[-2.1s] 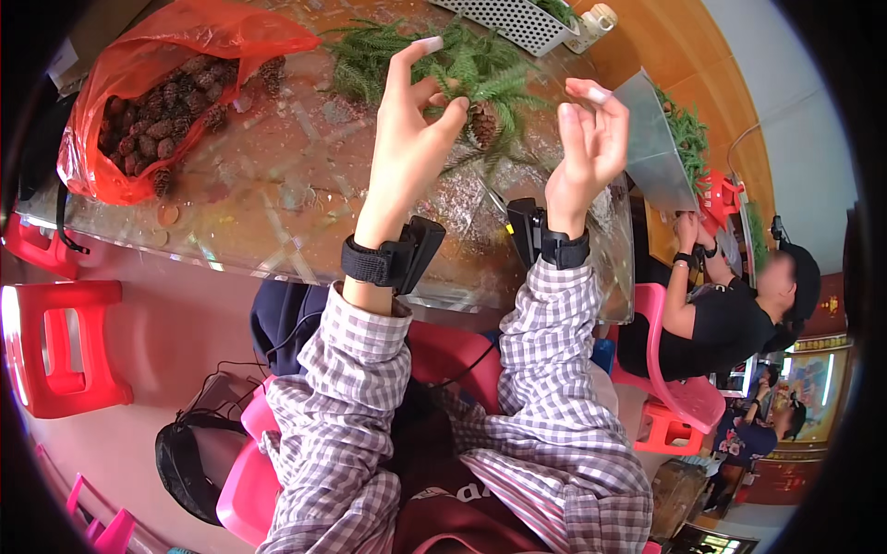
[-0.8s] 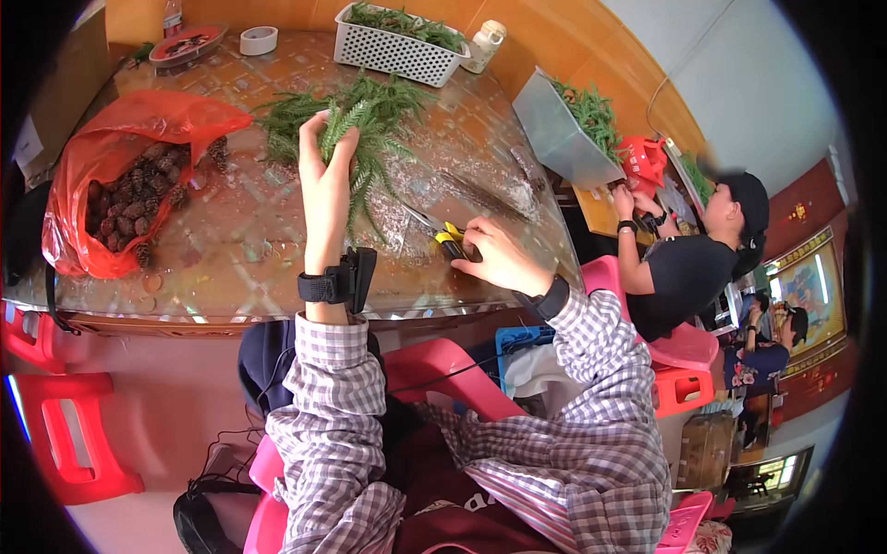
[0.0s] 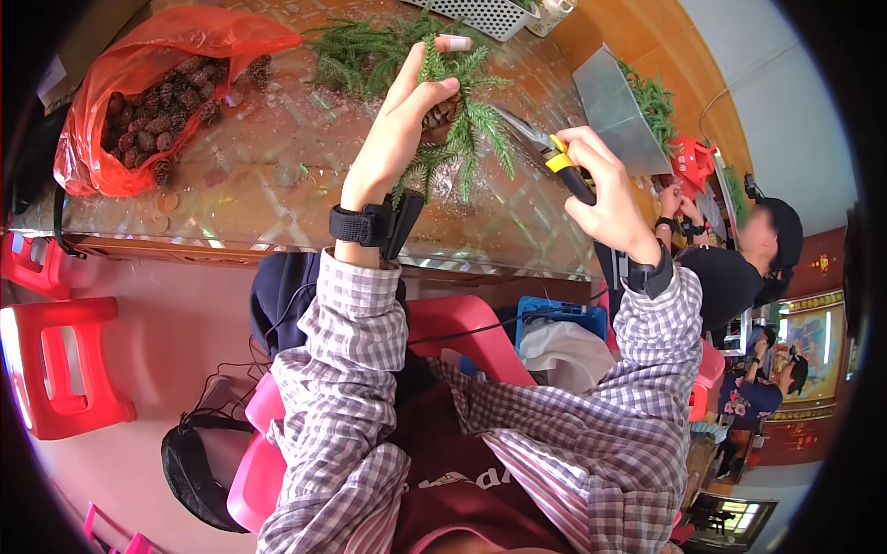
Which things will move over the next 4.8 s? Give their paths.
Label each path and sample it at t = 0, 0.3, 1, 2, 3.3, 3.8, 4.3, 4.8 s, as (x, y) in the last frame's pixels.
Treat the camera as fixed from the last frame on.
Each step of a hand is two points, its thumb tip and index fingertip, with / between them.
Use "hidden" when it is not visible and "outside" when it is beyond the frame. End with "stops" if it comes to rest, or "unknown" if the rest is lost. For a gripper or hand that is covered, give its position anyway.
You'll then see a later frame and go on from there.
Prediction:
green pine sprig with attached cone: (457, 114) (461, 126) (457, 132) (481, 165) (468, 142) (471, 84) (492, 92) (488, 93)
yellow and black pliers: (553, 152) (543, 153) (546, 152) (588, 164) (546, 145) (594, 145) (593, 149) (598, 152)
left hand: (441, 82)/(448, 49) (452, 84)/(442, 42) (453, 94)/(476, 58) (500, 135)/(532, 76) (468, 105)/(437, 70) (483, 81)/(453, 25) (499, 95)/(482, 26) (497, 97)/(480, 22)
right hand: (577, 197)/(582, 171) (565, 198)/(570, 172) (562, 196)/(570, 173) (593, 201)/(587, 166) (583, 171)/(572, 153) (610, 191)/(610, 152) (615, 195)/(611, 158) (617, 188)/(609, 154)

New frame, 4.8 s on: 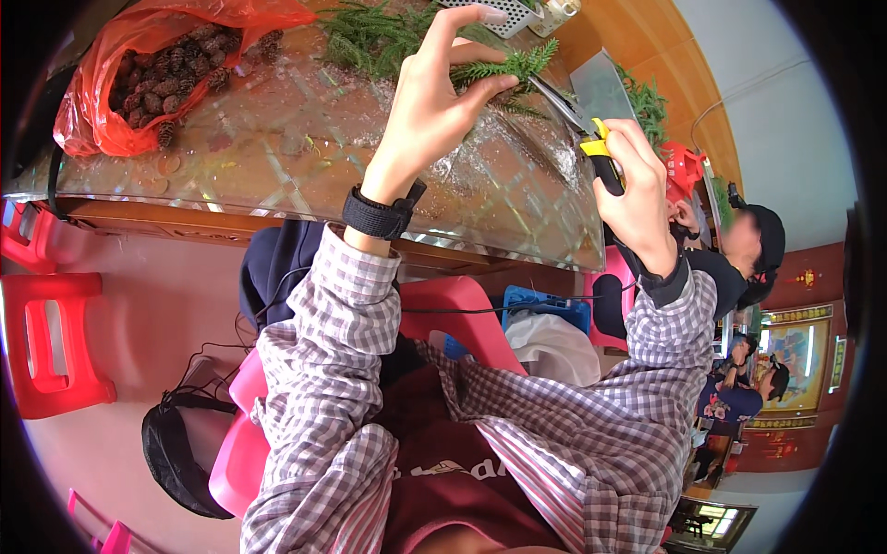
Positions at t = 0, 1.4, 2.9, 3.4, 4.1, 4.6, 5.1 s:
yellow and black pliers: (593, 140) outside (499, 119) stops
left hand: (506, 79)/(498, 11) (297, 23)/(273, 20) (361, 135)/(353, 94) (318, 147)/(294, 121) (394, 40)/(364, 17) (358, 68)/(352, 41) (344, 51)/(330, 30)
right hand: (610, 174)/(603, 142) (512, 10)/(535, 11) (476, 147)/(473, 137) (464, 153)/(462, 150) (467, 155)/(463, 143) (475, 155)/(468, 140) (466, 155)/(459, 145)

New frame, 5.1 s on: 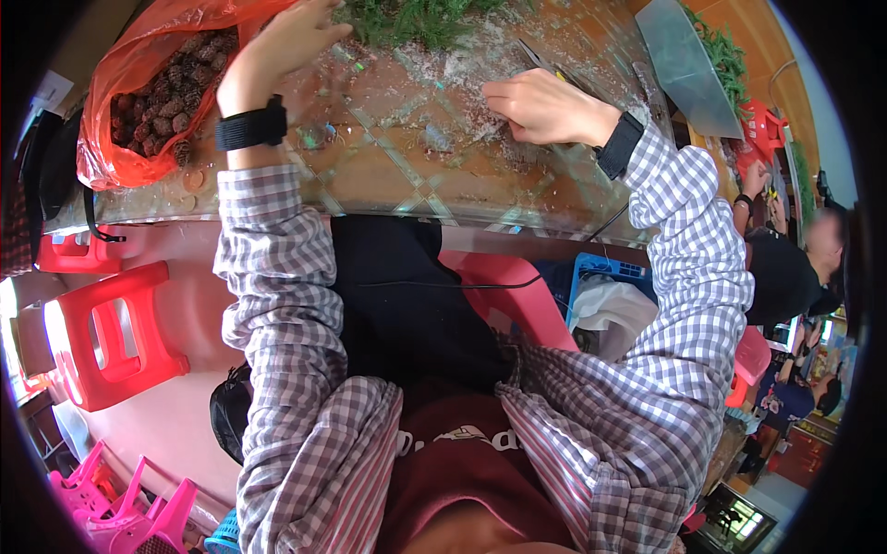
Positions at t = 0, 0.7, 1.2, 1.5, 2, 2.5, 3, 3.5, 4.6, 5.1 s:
small brown pine cone: hidden hidden hidden hidden (233, 60) (458, 23) (475, 28) (481, 24) (471, 30) (472, 29)
left hand: (348, 25)/(330, 4) (222, 36)/(218, 21) (203, 60)/(196, 60) (210, 79)/(204, 63) (243, 66)/(233, 48) (456, 42)/(453, 9) (476, 42)/(470, 12) (472, 28)/(474, 9) (446, 10)/(470, 12) (443, 1)/(472, 5)
right hand: (519, 119)/(511, 108) (527, 122)/(522, 112) (544, 76)/(538, 63) (528, 33)/(530, 18) (531, 30)/(531, 10) (507, 49)/(501, 38) (509, 47)/(507, 39) (514, 42)/(515, 32) (504, 47)/(512, 41) (512, 45)/(514, 37)

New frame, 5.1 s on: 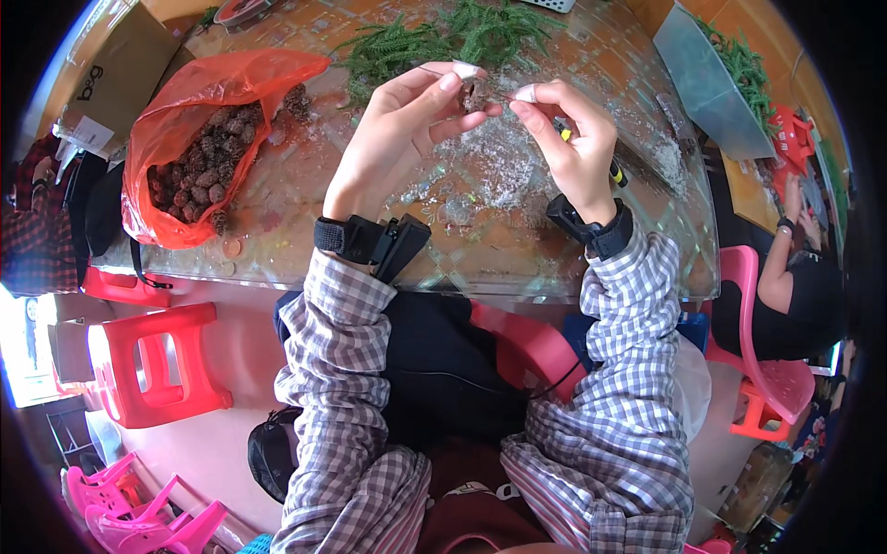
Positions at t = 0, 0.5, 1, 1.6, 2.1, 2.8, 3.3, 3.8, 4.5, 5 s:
small brown pine cone: (475, 97) (476, 136) (495, 106) (489, 111) (485, 125) (484, 86) (508, 107) (505, 127) (507, 114) (509, 113)
thin metal wire: (502, 100) (503, 121) (508, 95) (504, 96) (501, 108) (505, 76) (510, 89) hidden hidden hidden
left hand: (440, 72)/(472, 70) (453, 100)/(484, 104) (474, 94)/(486, 80) (462, 86)/(487, 85) (463, 93)/(473, 101) (471, 79)/(468, 47) (493, 97)/(488, 57) (495, 123)/(501, 66) (522, 107)/(501, 54) (518, 104)/(507, 51)
right hand: (518, 108)/(519, 100) (522, 118)/(525, 111) (522, 111)/(527, 106) (523, 113)/(523, 107) (516, 121)/(521, 116) (523, 99)/(518, 80) (519, 104)/(510, 80) (525, 121)/(519, 123) (537, 101)/(540, 101) (539, 101)/(547, 111)

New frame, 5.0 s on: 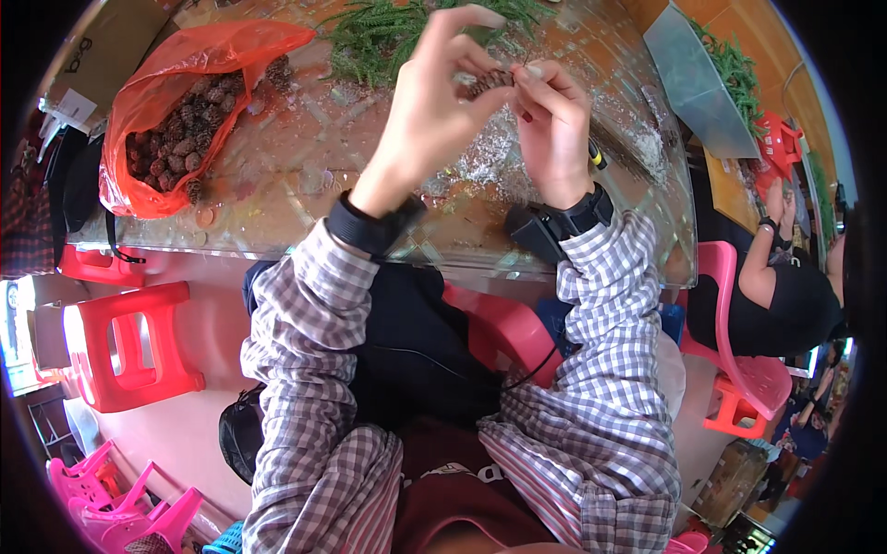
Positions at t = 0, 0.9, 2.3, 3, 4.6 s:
small brown pine cone: (491, 86) (479, 83) (557, 58) hidden (530, 73)
green pine sprig: hidden hidden outside (462, 41) (449, 45)
left hand: (500, 77)/(493, 26) (471, 61)/(462, 31) outside (464, 66)/(459, 54) (421, 41)/(410, 19)
right hand: (521, 76)/(529, 86) (503, 75)/(487, 59) (569, 37)/(567, 37) (513, 61)/(507, 54) (523, 70)/(517, 57)

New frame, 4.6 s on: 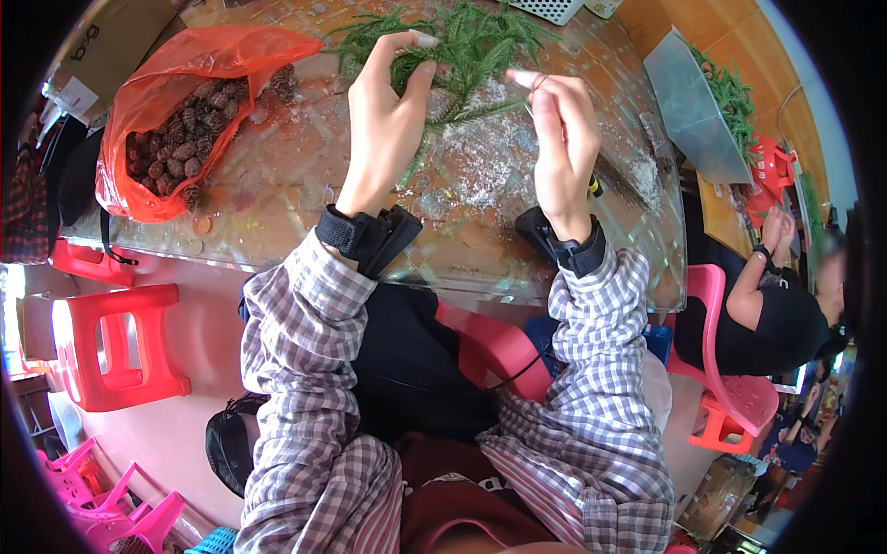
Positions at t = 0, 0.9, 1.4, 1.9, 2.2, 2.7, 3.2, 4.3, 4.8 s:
small brown pine cone: (538, 100) (497, 110) (513, 103) (511, 108) (508, 119) (521, 122) (515, 119) (513, 142) (506, 134)
green pine sprig: (460, 66) (455, 74) (493, 80) (484, 86) (475, 93) (487, 103) (487, 102) (500, 126) (498, 122)
left hand: (432, 61)/(423, 36) (440, 82)/(418, 35) (485, 93)/(486, 54) (487, 99)/(483, 51) (506, 114)/(473, 52) (523, 149)/(499, 54) (517, 145)/(498, 54) (519, 165)/(519, 87) (508, 149)/(513, 82)
right hand: (531, 96)/(526, 83) (502, 116)/(507, 91) (523, 105)/(539, 91) (522, 107)/(537, 100) (530, 113)/(531, 102) (546, 110)/(538, 98) (540, 108)/(539, 97) (532, 123)/(531, 108) (533, 117)/(540, 112)

